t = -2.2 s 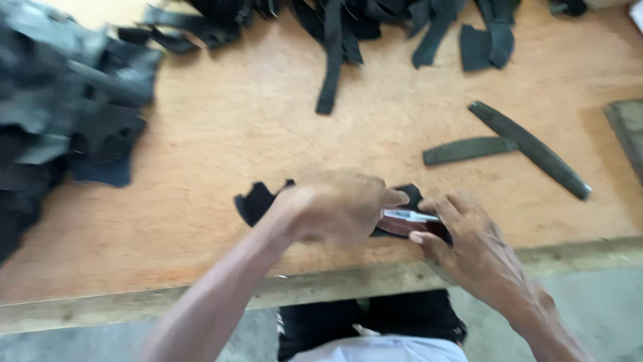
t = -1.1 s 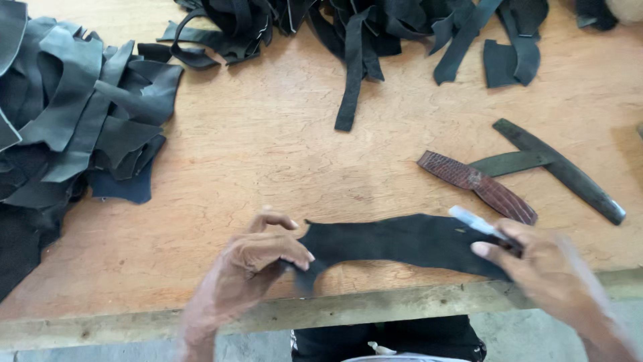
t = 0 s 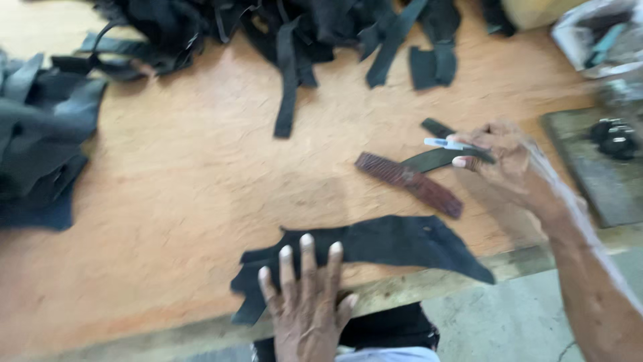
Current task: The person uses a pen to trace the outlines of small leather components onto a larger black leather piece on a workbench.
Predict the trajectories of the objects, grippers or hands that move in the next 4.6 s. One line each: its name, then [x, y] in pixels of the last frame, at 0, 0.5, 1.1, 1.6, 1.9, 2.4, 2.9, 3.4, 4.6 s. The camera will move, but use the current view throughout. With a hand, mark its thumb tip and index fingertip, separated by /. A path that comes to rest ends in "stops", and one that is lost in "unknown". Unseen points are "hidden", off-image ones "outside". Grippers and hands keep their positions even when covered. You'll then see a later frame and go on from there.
short olive-green template: [440, 159] [449, 124] [281, 257] [290, 259] [286, 259] [281, 258] [282, 256] [282, 255] [292, 258]
pen with translucent cap: [454, 146] [500, 91] [288, 213] [291, 220] [282, 224] [282, 225] [290, 227] [290, 230] [460, 246]
left hand: [359, 296]/[340, 244] [361, 303]/[341, 260] [359, 305]/[339, 263] [353, 312]/[334, 273] [351, 315]/[334, 278] [349, 315]/[331, 276] [349, 313]/[329, 271] [348, 314]/[329, 272] [355, 313]/[329, 262]
right hand: [459, 167]/[461, 142] [475, 137]/[480, 127] [310, 243]/[307, 227] [312, 241]/[307, 228] [309, 241]/[309, 233] [304, 244]/[305, 233] [311, 240]/[314, 233] [311, 238]/[320, 234] [502, 206]/[449, 242]

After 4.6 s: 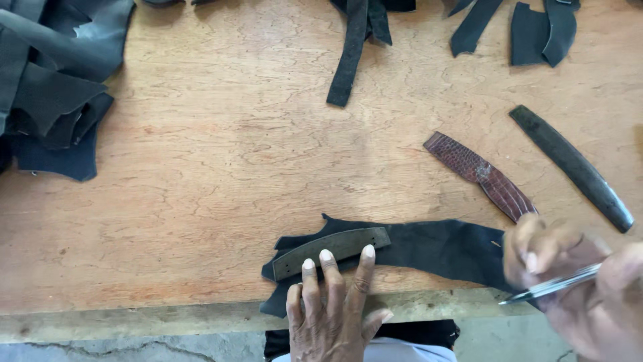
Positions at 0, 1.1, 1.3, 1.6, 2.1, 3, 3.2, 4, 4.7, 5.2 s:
long irregular black leather piece: [407, 244] [452, 214] [453, 211] [483, 213] [503, 218] [420, 249] [417, 252] [428, 222] [437, 226] [405, 237]
short olive-green template: [332, 248] hidden hidden [314, 243] [306, 247] [337, 245] [334, 247] [370, 236] [360, 239] [346, 245]
pen with translucent cap: [553, 285] [271, 252] [255, 258] [294, 211] [303, 224] [459, 229] [455, 230] [459, 282] [343, 299] [465, 242]
left hand: [388, 312]/[371, 257] [396, 292]/[374, 247] [401, 294]/[376, 245] [397, 303]/[370, 247] [394, 301]/[369, 245] [383, 309]/[374, 246] [380, 309]/[372, 244] [315, 252]/[358, 238] [303, 258]/[361, 244] [295, 246]/[365, 237]
right hand: [634, 253]/[536, 275] [257, 277]/[255, 259] [250, 284]/[240, 273] [269, 253]/[265, 236] [268, 258]/[268, 248] [411, 235]/[404, 225] [412, 238]/[408, 228] [381, 283]/[377, 265] [299, 295]/[297, 281] [409, 251]/[409, 236]

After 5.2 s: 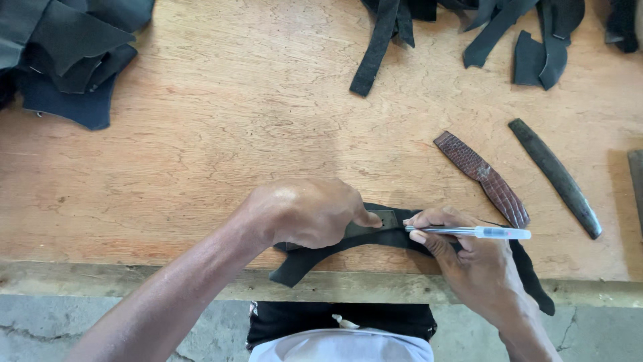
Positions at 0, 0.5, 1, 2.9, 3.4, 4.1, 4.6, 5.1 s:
long irregular black leather piece: [400, 235] [403, 237] [467, 244] outside stops
brown crocodile-pattern template: [484, 174] [484, 174] [484, 174] [484, 174] [484, 174] [484, 174] [504, 184] [519, 182]
short olive-green template: [364, 224] [376, 214] [432, 153] hidden [449, 131] [445, 177] [434, 187] [434, 187]
pen with translucent cap: [470, 231] [396, 222] [486, 149] hidden [511, 140] [506, 185] [523, 193] [559, 194]
triangular black leather piece: hidden hidden hidden outside [364, 172] [353, 197] [352, 206] [360, 208]
left hand: [317, 220]/[380, 220] [355, 227]/[386, 216] [420, 254]/[435, 194] outside [299, 178]/[311, 159] [269, 218]/[290, 194] [295, 245]/[287, 168] [294, 250]/[297, 173]
right hand: [418, 238]/[418, 224] [413, 231]/[406, 203] [480, 178]/[485, 162] unknown

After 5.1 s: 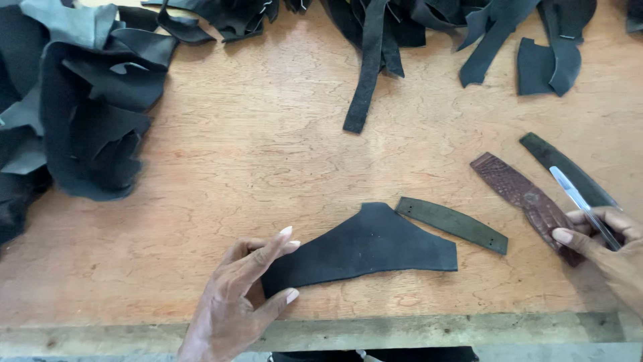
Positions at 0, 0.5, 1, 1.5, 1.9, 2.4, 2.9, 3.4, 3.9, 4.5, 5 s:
brown crocodile-pattern template: [529, 201] [476, 204] stops
long glossy dark template: [573, 175] [583, 183] [549, 178] [376, 249] [368, 254] [348, 259] [342, 258] stops
pen with translucent cap: [585, 206] [632, 168] [626, 145] [446, 205] [440, 233] [424, 236] [480, 227] [445, 234] [436, 242] [437, 240] [441, 231]
triangular black leather piece: [364, 246] [363, 249] [363, 246] [368, 226] [370, 228] [363, 230] stops
left hand: [295, 299]/[287, 227] [290, 283]/[280, 230] [268, 266]/[261, 227] [290, 278]/[288, 244] [294, 279]/[294, 258] [261, 273]/[262, 254] [235, 268]/[232, 244] [267, 287]/[254, 262] [263, 303]/[227, 272] [255, 303]/[219, 270] [272, 328]/[265, 312]
right hand: [556, 231]/[564, 221] [585, 204]/[625, 186] [576, 194]/[568, 182] [454, 233]/[444, 219] [433, 252]/[446, 230] [417, 258]/[425, 229] [465, 242]/[462, 226] [432, 241]/[429, 225] [420, 247]/[418, 230] [422, 249]/[422, 231] [429, 239]/[427, 226]

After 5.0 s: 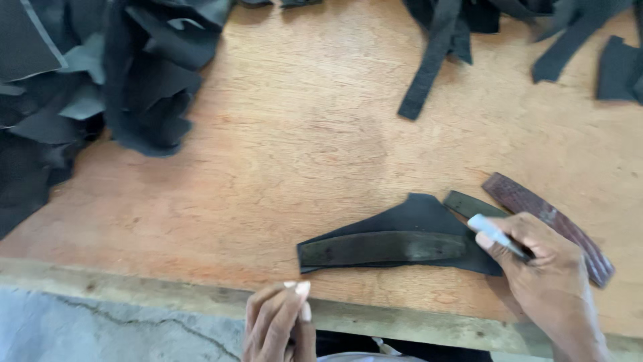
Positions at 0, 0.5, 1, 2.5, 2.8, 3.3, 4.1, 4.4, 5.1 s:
long glossy dark template: [384, 247] [384, 247] [384, 247] [423, 238] [315, 247] [315, 247] [329, 247] [356, 246] [384, 245]
pen with translucent cap: [498, 236] [543, 202] [552, 198] [280, 224] [294, 211] [306, 206] [315, 212] [374, 212] [546, 254]
triangular black leather piece: [410, 218] [410, 218] [410, 218] [416, 210] [419, 214] [423, 210] [424, 206] [330, 231] [408, 219]
left hand: [304, 303]/[302, 287] [331, 321]/[340, 308] [343, 319]/[349, 303] [422, 307]/[397, 244] [425, 314]/[401, 244] [426, 314]/[404, 245] [422, 313]/[409, 248] [419, 309]/[404, 250] [408, 314]/[412, 250]
right hand: [482, 242]/[482, 228] [510, 228]/[496, 223] [519, 227]/[505, 225] [266, 262]/[272, 246] [280, 240]/[275, 235] [287, 247]/[279, 238] [287, 243]/[284, 230] [341, 231]/[337, 220] [486, 253]/[477, 234]

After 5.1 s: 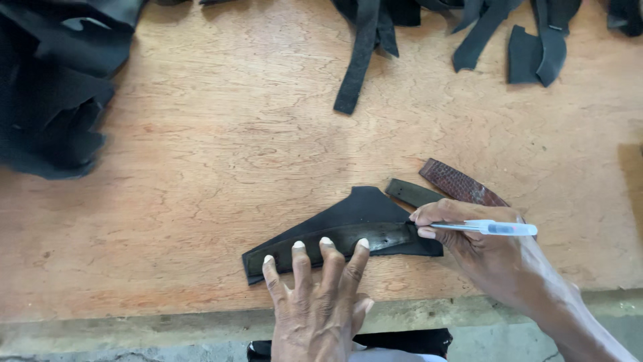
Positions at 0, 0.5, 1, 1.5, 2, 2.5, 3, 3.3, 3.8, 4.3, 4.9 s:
long glossy dark template: [337, 241] [336, 239] [343, 241] [358, 244] [357, 240] [317, 250] [346, 238] [342, 243] [348, 250] [429, 184] [519, 155]
pen with translucent cap: [477, 227] [479, 233] [404, 286] [310, 276] [341, 277] [405, 258] [471, 241] [474, 232] [392, 237] [487, 181] [561, 181]
triangular black leather piece: [357, 212] [357, 210] [360, 212] [357, 217] [359, 214] [362, 213] [364, 209] [361, 212] [372, 223] [389, 232] [403, 241]
left hand: [367, 306]/[364, 242] [348, 294]/[360, 241] [287, 248]/[344, 230] [284, 232]/[359, 235] [289, 241]/[356, 233] [290, 237]/[356, 231] [289, 234]/[362, 224] [284, 238]/[361, 226] [324, 236]/[338, 207] [286, 232]/[288, 206] [361, 242]/[353, 206]
right hand: [429, 234]/[419, 218] [435, 246]/[427, 226] [351, 289]/[347, 272] [255, 285]/[256, 270] [288, 283]/[287, 263] [350, 265]/[353, 248] [417, 249]/[414, 234] [425, 246]/[419, 236] [420, 250]/[411, 233] [484, 220]/[477, 211] [554, 193]/[554, 202]

